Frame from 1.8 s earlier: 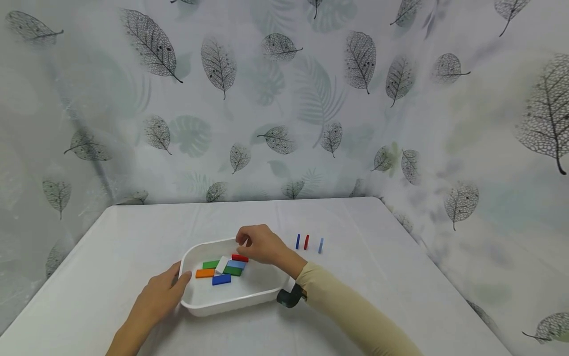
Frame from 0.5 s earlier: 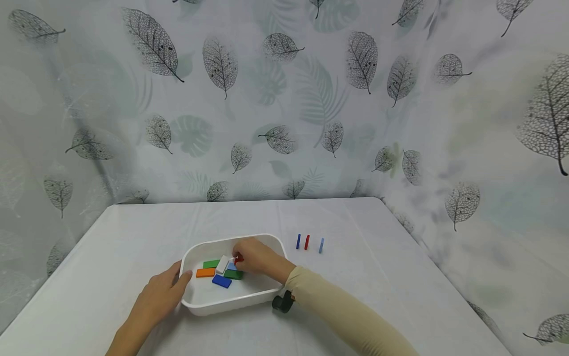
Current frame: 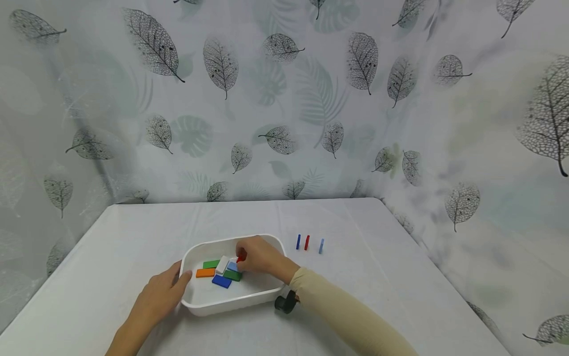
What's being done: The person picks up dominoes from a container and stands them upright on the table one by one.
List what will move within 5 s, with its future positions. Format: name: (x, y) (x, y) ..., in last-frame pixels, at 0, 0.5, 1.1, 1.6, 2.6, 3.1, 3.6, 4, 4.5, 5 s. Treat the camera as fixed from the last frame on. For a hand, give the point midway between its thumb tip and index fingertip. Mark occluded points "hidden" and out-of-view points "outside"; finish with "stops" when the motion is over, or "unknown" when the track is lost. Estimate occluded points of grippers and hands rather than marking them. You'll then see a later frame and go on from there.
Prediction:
red domino: (242, 255) (247, 256) (257, 246) (274, 233) (305, 225) (312, 228) (314, 233) (314, 236) (313, 241) (313, 243)
right hand: (239, 264) (247, 259) (257, 245) (277, 230) (308, 222) (315, 224) (317, 229) (318, 233) (316, 238) (316, 239)

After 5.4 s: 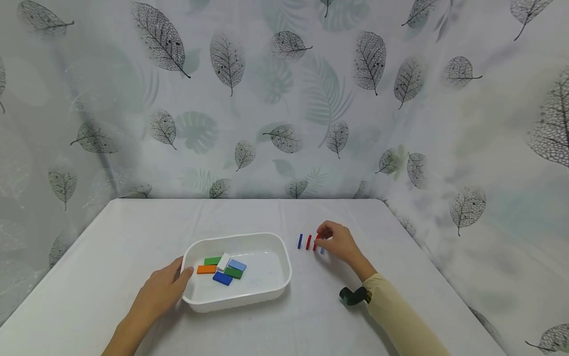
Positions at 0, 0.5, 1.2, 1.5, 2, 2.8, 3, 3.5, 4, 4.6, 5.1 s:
right hand: (319, 238) (316, 230) (293, 224) (277, 227) (257, 237) (234, 250) (231, 252) (231, 256) (232, 263) stops

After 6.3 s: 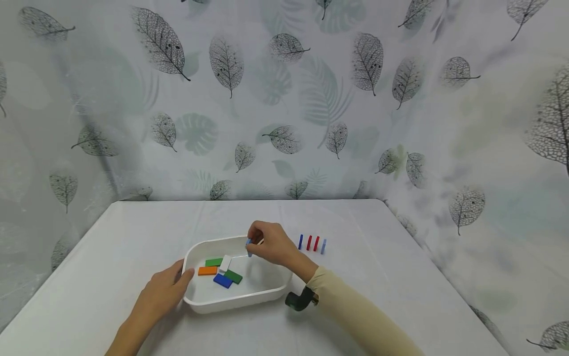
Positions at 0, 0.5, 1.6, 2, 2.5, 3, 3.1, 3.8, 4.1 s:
light blue domino: (249, 247) (263, 238) (288, 239) (292, 244) (294, 252) (295, 255) stops
right hand: (250, 244) (265, 233) (291, 235) (295, 240) (296, 249) (299, 252) (299, 252) (294, 241) (286, 237)

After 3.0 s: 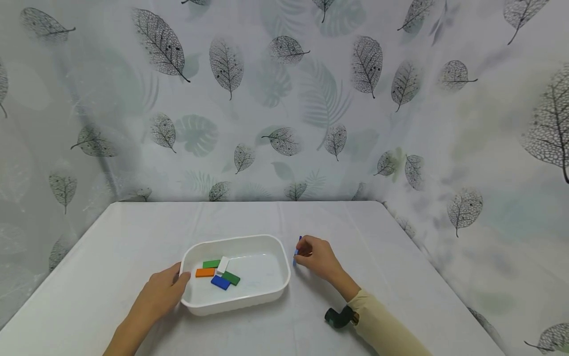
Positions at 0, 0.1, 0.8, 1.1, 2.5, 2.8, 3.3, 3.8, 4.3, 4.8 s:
green domino: (231, 278) (231, 278) (231, 278) (231, 278) (231, 278) (231, 278) (230, 274) (230, 272) (231, 268) (230, 264)
right hand: (298, 254) (298, 254) (293, 243) (286, 239) (229, 265) (230, 272) (229, 277) (232, 277) (233, 273) (230, 269)

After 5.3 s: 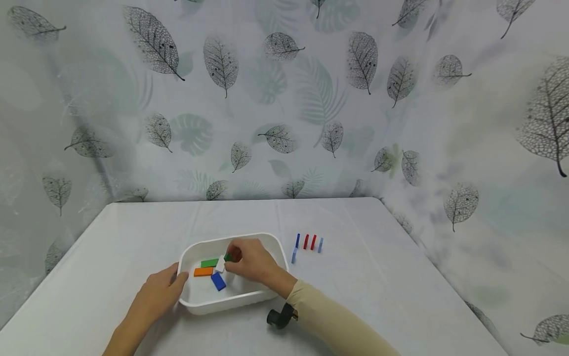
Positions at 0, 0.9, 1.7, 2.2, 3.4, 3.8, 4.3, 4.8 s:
green domino: (229, 257) (240, 246) (261, 239) (273, 236) (299, 238) (302, 241) (303, 248) (304, 252)
right hand: (228, 262) (241, 248) (262, 238) (274, 234) (300, 236) (302, 240) (304, 247) (305, 252)

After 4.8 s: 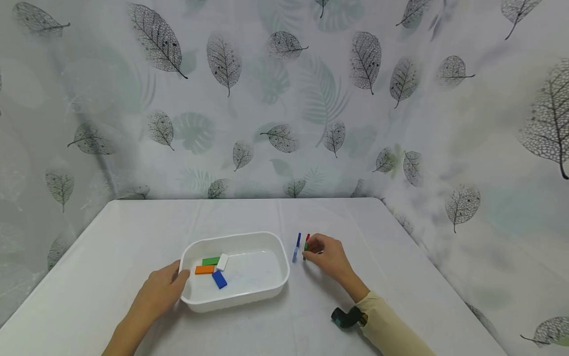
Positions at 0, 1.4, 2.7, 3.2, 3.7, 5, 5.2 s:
right hand: (307, 251) (307, 256) (302, 256) (303, 254) (288, 241) (227, 260) (220, 264)

